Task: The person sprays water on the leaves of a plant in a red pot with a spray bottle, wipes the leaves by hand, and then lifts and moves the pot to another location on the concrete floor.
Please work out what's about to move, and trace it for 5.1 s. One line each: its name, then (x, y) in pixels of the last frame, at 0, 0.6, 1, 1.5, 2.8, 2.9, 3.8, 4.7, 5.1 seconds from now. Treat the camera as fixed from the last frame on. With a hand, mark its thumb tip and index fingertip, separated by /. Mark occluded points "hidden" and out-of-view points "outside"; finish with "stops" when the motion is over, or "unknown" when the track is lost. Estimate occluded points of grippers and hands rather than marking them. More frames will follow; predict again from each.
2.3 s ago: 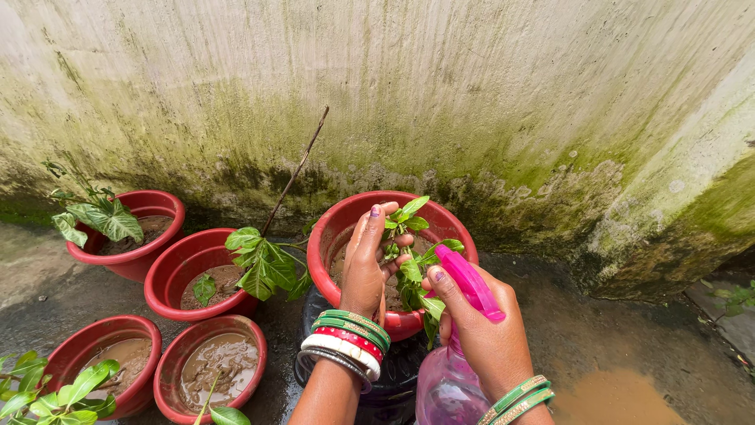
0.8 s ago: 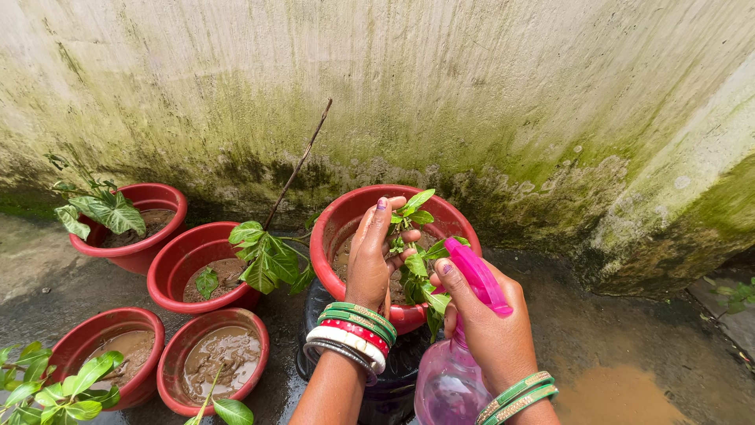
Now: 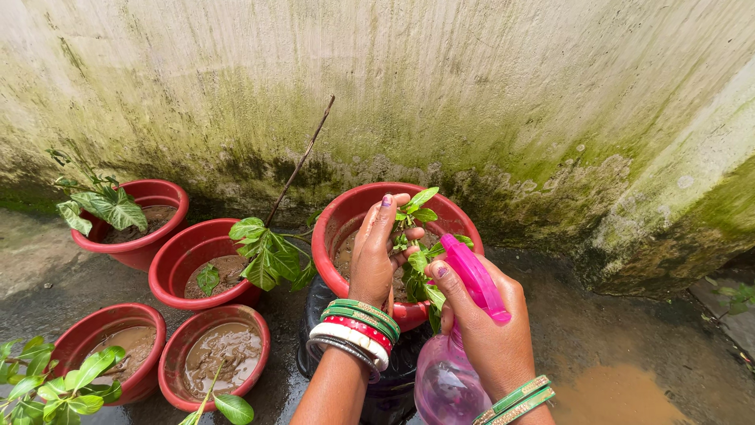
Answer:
pink spray bottle: (458, 338) (458, 349) (459, 345) (459, 345) (459, 339) (457, 338) (460, 339) (459, 354) (465, 346)
left hand: (385, 201)/(408, 198) (385, 201)/(406, 198) (385, 198)/(407, 196) (385, 198)/(409, 197) (388, 192)/(411, 191) (388, 194)/(411, 192) (391, 193)/(413, 193) (367, 191)/(399, 186) (364, 199)/(380, 188)
right hand: (438, 269)/(431, 271) (432, 278)/(431, 285) (433, 274)/(431, 275) (435, 275)/(434, 272) (435, 269)/(436, 255) (432, 270)/(437, 252) (436, 270)/(438, 260) (419, 283)/(418, 287) (434, 276)/(432, 273)

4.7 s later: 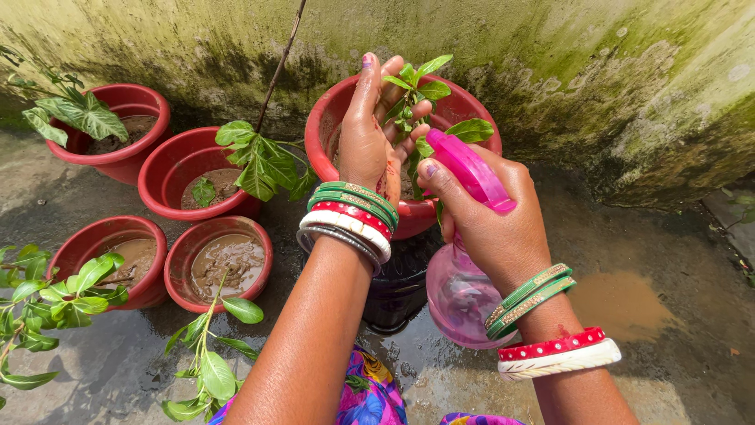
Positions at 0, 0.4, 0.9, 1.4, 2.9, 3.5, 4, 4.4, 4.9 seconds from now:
pink spray bottle: (470, 243) (477, 234) (483, 240) (489, 247) (490, 247) (492, 247) (495, 225) (492, 229) (485, 284)
left hand: (363, 63)/(402, 62) (360, 74)/(378, 66) (401, 96)/(405, 108) (388, 80)/(425, 76) (409, 112)/(371, 71) (393, 88)/(401, 78) (429, 114)/(430, 80) (428, 127)/(425, 78) (412, 102)/(413, 78)
right hand: (426, 168)/(424, 175) (445, 158)/(441, 159) (448, 159)/(449, 171) (455, 162)/(449, 172) (453, 169)/(447, 161) (455, 163)/(449, 166) (493, 133)/(485, 135) (490, 135)/(481, 134) (470, 207)/(463, 196)

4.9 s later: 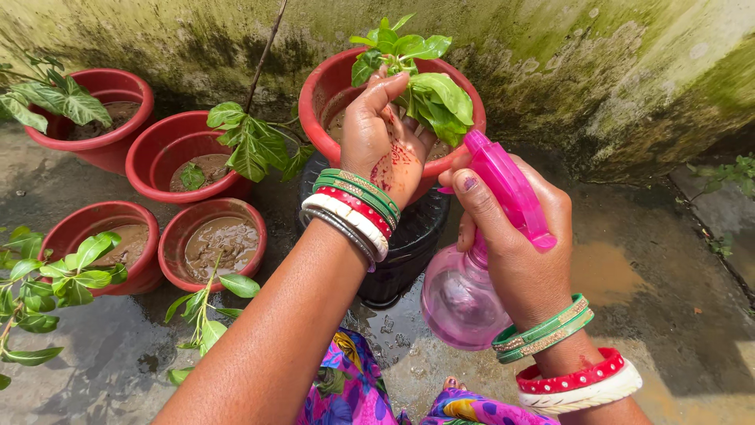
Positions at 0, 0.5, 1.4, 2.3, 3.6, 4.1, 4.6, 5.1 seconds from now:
pink spray bottle: (477, 248) (457, 218) (515, 219) (516, 220) (513, 218) (512, 223) (499, 225) (503, 215)
left hand: (401, 75)/(401, 50) (364, 47)/(407, 42) (355, 49)/(394, 42) (375, 43)/(397, 24) (360, 37)/(407, 34) (362, 42)/(392, 30) (373, 41)/(395, 32) (368, 43)/(400, 28)
right hand: (461, 174)/(454, 165) (438, 134)/(431, 133) (474, 139)/(459, 131) (455, 166)/(454, 150) (462, 163)/(451, 140) (458, 159)/(451, 145) (444, 163)/(439, 143) (453, 149)/(449, 135)

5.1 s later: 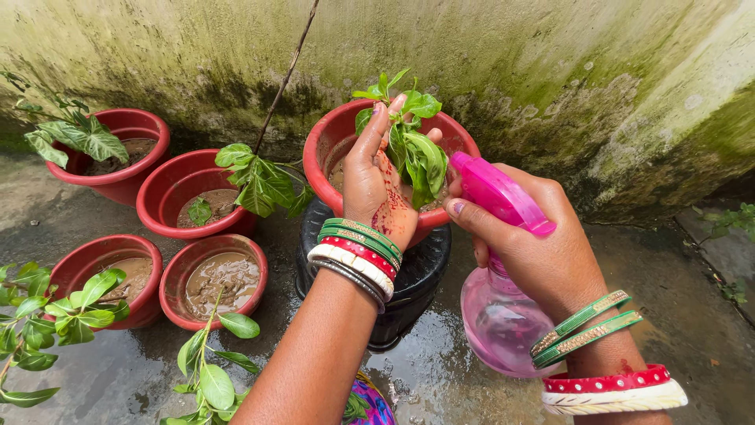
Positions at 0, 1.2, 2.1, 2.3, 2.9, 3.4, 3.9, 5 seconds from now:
left hand: (376, 106)/(405, 93) (400, 124)/(418, 119) (403, 125)/(422, 113) (403, 127)/(421, 120) (408, 119)/(428, 118) (408, 123)/(422, 120) (408, 129)/(422, 130) (392, 119)/(407, 112)
right hand: (453, 204)/(449, 190) (447, 207)/(445, 198) (455, 201)/(456, 184) (448, 207)/(445, 195) (448, 206)/(446, 185) (459, 194)/(461, 188) (450, 205)/(447, 195) (460, 212)/(456, 206)

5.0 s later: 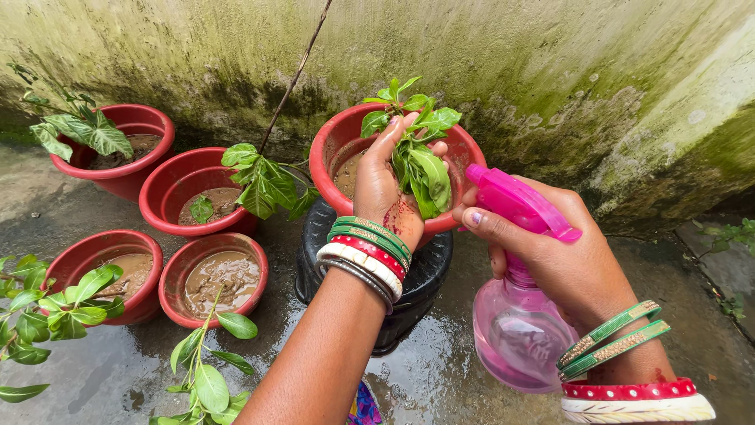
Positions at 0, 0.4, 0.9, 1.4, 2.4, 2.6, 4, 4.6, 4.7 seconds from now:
pink spray bottle: (519, 279) (525, 282) (522, 273) (513, 270) (509, 267) (509, 269) (511, 263) stops
left hand: (399, 120)/(415, 114) (427, 151)/(401, 83) (452, 160)/(416, 103) (458, 159)/(428, 111) (445, 129)/(398, 95) (443, 122)/(385, 87) (444, 120)/(448, 105) (448, 125)/(378, 90) (441, 124)/(363, 95)
right hand: (466, 216)/(462, 210) (466, 220)/(463, 217) (481, 203)/(477, 204) (471, 203)/(469, 195) (470, 201)/(472, 192) (467, 202)/(466, 186) (478, 194)/(481, 185) stops

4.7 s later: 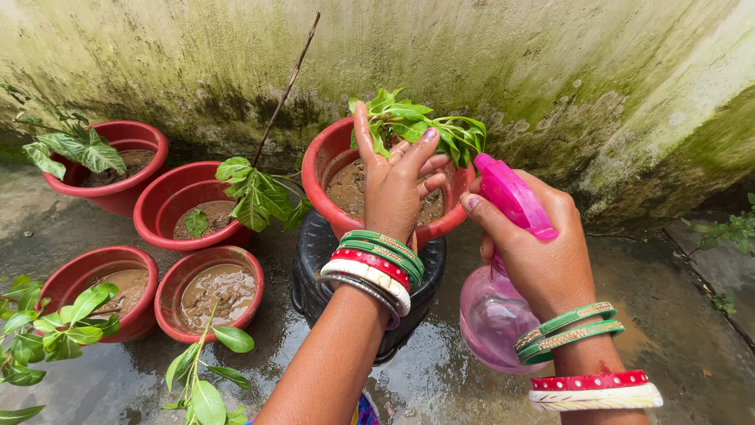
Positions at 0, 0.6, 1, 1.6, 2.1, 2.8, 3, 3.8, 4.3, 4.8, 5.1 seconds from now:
pink spray bottle: (501, 267) (496, 274) (491, 283) (492, 276) (489, 281) (494, 296) (492, 291) (491, 293) (496, 294) (484, 273) (498, 231)
left hand: (431, 135)/(355, 108) (388, 134)/(408, 127) (390, 147)/(417, 144) (392, 148)/(416, 148) (399, 150)/(411, 148) (389, 151)/(398, 149) (390, 149)/(404, 141) (400, 153)/(418, 144) (399, 157)/(408, 150) (383, 154)/(381, 154) (382, 156)/(366, 148)
right hand: (468, 199)/(471, 196) (461, 204)/(461, 204) (448, 217)/(450, 210) (453, 209)/(457, 204) (448, 214)/(451, 205) (450, 225)/(450, 229) (447, 227)/(452, 212) (444, 229)/(449, 212) (455, 227)/(455, 223) (464, 221)/(464, 206) (482, 178)/(484, 165)

